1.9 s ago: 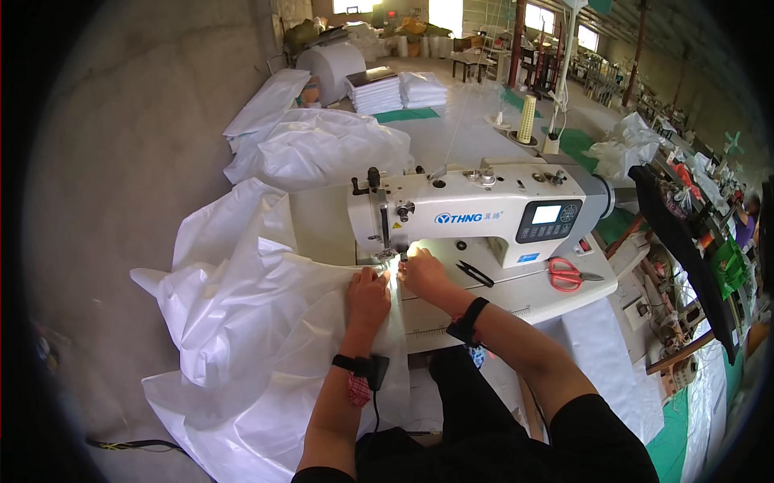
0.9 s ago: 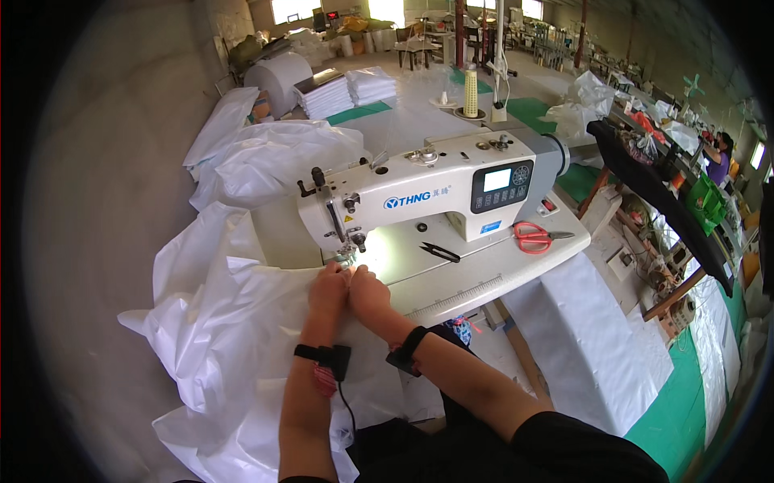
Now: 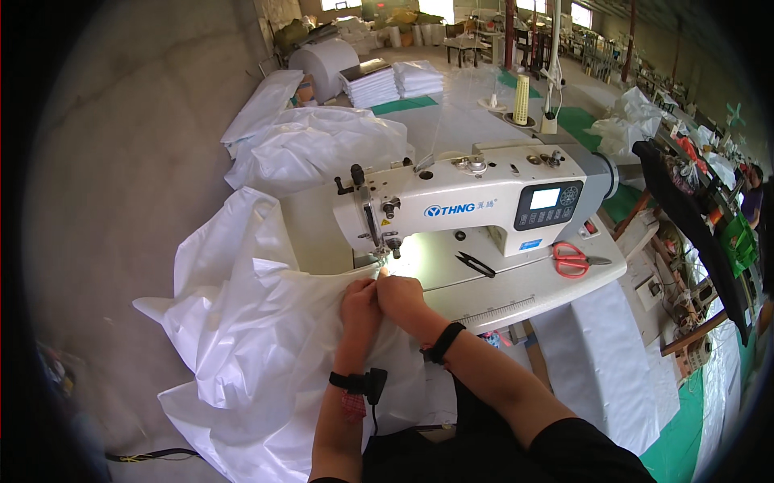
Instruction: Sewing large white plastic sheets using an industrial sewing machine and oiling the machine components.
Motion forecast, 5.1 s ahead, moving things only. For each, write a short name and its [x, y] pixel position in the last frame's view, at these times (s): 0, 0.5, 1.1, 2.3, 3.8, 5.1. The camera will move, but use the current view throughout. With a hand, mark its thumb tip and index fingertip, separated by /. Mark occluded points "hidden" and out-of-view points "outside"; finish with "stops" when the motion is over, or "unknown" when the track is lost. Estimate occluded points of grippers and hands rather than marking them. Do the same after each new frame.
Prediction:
large white plastic sheet: [260, 328] [257, 331] [258, 335] [268, 340] [279, 324] [264, 374]
left hand: [376, 292]/[381, 283] [376, 286]/[382, 276] [374, 291]/[383, 278] [346, 343]/[344, 326] [281, 322]/[274, 308] [199, 362]/[195, 359]
right hand: [382, 288]/[387, 292] [386, 303]/[389, 295] [388, 297]/[395, 288] [399, 318]/[399, 302] [379, 396]/[383, 378] [370, 426]/[362, 422]

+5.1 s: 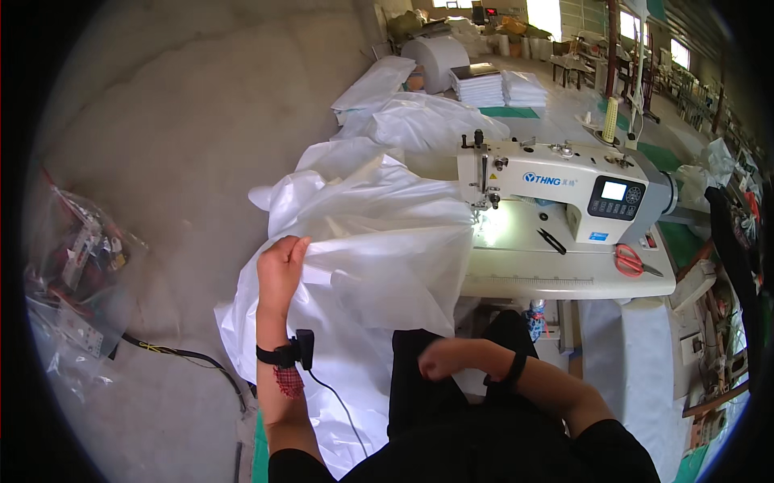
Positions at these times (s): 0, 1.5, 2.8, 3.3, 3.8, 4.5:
large white plastic sheet: [357, 272] [363, 281] [361, 288] [363, 285] [362, 274] [364, 298]
left hand: [303, 244]/[299, 242] [410, 366]/[399, 340] [366, 364]/[365, 356] [350, 348]/[351, 351] [342, 334]/[342, 342] [393, 377]/[392, 374]
right hand: [423, 358]/[417, 354] [376, 380]/[379, 391] [373, 414]/[370, 400] [349, 395]/[360, 398] [361, 344]/[360, 341] [443, 342]/[440, 327]

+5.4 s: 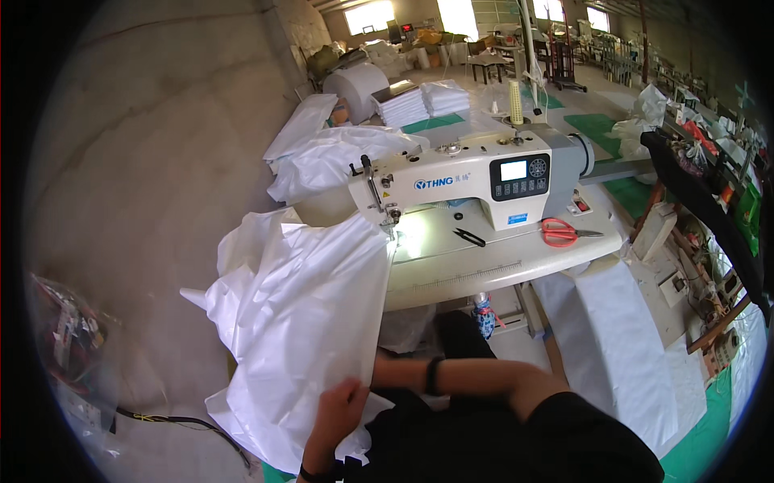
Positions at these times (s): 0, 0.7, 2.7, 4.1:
large white plastic sheet: [296, 326] [305, 331] [283, 309] [304, 289]
left hand: [364, 389]/[359, 388] [403, 403]/[396, 405] [382, 263]/[381, 266] [282, 313]/[272, 300]
right hand: [340, 372]/[335, 370] [386, 291]/[393, 284] [377, 313]/[374, 313] [399, 325]/[386, 332]

